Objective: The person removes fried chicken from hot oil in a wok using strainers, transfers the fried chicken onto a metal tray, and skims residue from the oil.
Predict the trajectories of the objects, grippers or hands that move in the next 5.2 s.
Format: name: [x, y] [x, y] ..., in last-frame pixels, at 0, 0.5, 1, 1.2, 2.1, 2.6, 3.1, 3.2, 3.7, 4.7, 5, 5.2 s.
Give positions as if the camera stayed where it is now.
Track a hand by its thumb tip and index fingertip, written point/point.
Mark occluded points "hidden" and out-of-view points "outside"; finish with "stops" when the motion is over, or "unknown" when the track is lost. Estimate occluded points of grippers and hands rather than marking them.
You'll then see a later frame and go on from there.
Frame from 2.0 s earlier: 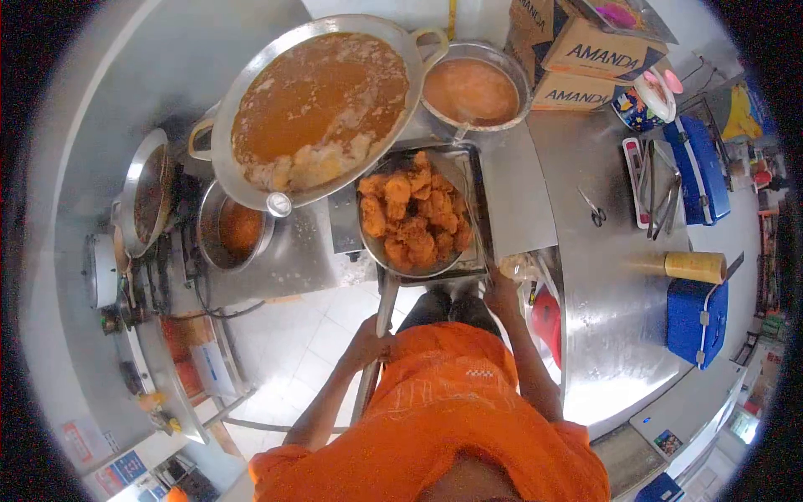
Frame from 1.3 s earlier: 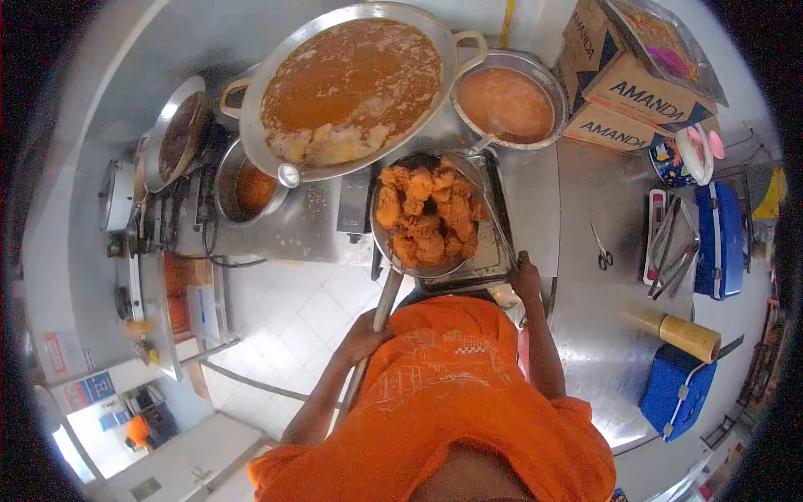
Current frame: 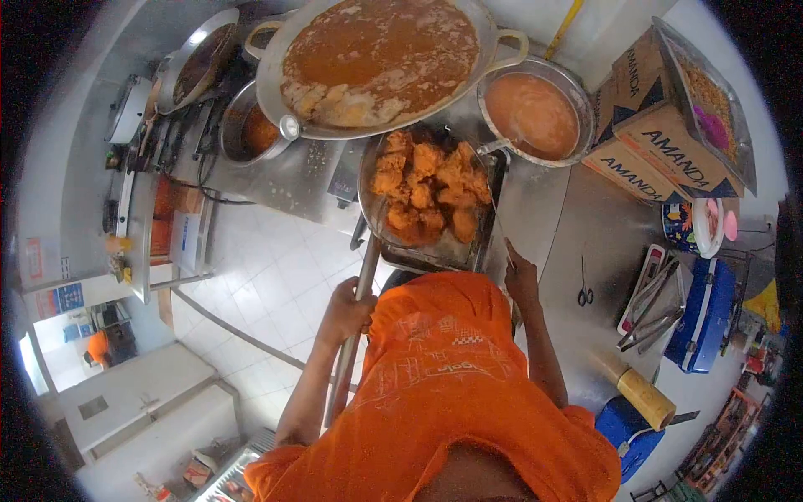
large long-handled mesh strainer: [395, 211] [391, 210] [395, 209] [396, 209] [426, 210] [431, 205] [432, 202] [433, 201] [425, 201] [424, 185] [423, 178] [424, 176]
small fine-mesh skimmer: [494, 208] [496, 204] [505, 208] [506, 212] [527, 227] [535, 227] [543, 213] [547, 215] [543, 212] [455, 178] stops
batch of fried chicken pieces: [429, 186] [428, 187] [444, 188] [444, 190] [466, 198] [469, 198] [476, 200] [476, 203] [474, 206] [476, 225] stops
left hand: [374, 296]/[369, 295] [368, 300]/[365, 295] [370, 292]/[365, 293] [374, 296]/[367, 292] [395, 304]/[392, 300] [400, 298]/[397, 283] [397, 292]/[392, 292] [397, 289]/[392, 290] [394, 294]/[389, 286] [395, 296]/[388, 286] stops
right hand: [512, 263]/[508, 237] [513, 257]/[509, 230] [524, 259]/[520, 233] [526, 269]/[522, 245] [542, 280]/[541, 257] [552, 283]/[550, 257] [573, 282]/[569, 253] [575, 283]/[570, 253] [575, 279]/[568, 252] [558, 219]/[549, 205] [555, 215]/[558, 209] [555, 218]/[554, 210]

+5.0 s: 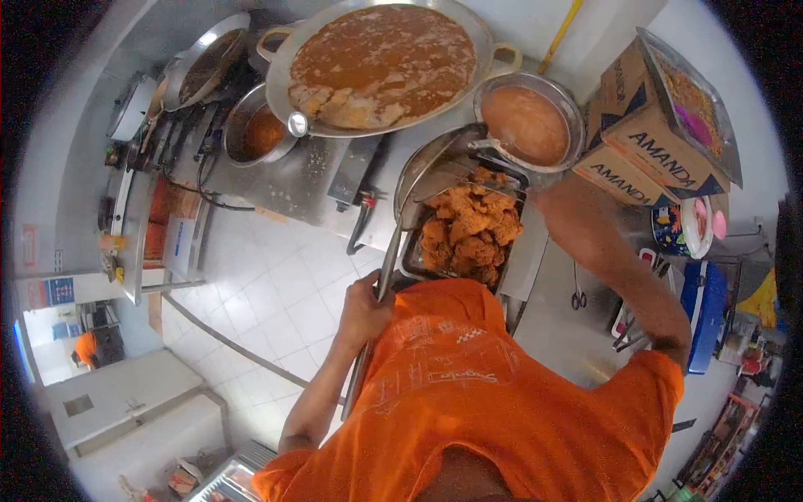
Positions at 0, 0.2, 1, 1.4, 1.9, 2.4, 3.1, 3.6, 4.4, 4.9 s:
large long-handled mesh strainer: [424, 173] [424, 172] [429, 157] [431, 153] [439, 150] [436, 161] [410, 201] [248, 179] [267, 121] [268, 120]
small fine-mesh skimmer: [452, 173] [449, 174] [482, 189] [487, 176] [492, 184] [507, 207] [449, 316] [141, 195] [395, 31] [312, 46]
left hand: [392, 290]/[387, 275] [391, 291]/[387, 280] [379, 285]/[377, 262] [377, 290]/[370, 264] [373, 300]/[370, 274] [350, 316]/[348, 296] [283, 372]/[296, 360] [184, 326]/[196, 314] [223, 193]/[235, 188] [124, 265]/[129, 263]
right hand: [549, 202]/[551, 198] [549, 207]/[547, 200] [593, 238]/[582, 226] [604, 237]/[591, 220] [606, 277]/[588, 243] [583, 351]/[579, 321] [405, 451]/[426, 431] [213, 321]/[216, 306] [423, 89]/[432, 75] [325, 117]/[341, 101]

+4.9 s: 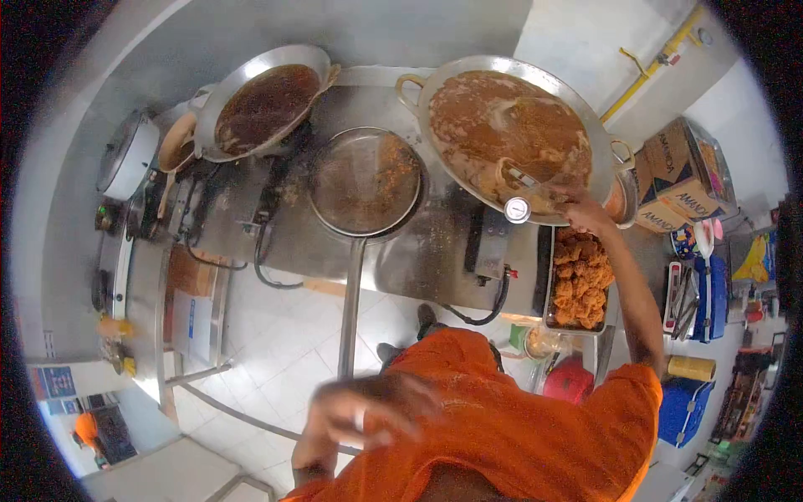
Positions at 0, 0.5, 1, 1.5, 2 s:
small fine-mesh skimmer: [517, 123] [477, 135] [460, 146] [416, 156] [369, 182]
left hand: [384, 445]/[413, 440] outside outside outside outside
right hand: [555, 209]/[551, 190] [567, 207]/[564, 198] [559, 211]/[549, 192] [502, 218]/[501, 198] [422, 242]/[419, 218]

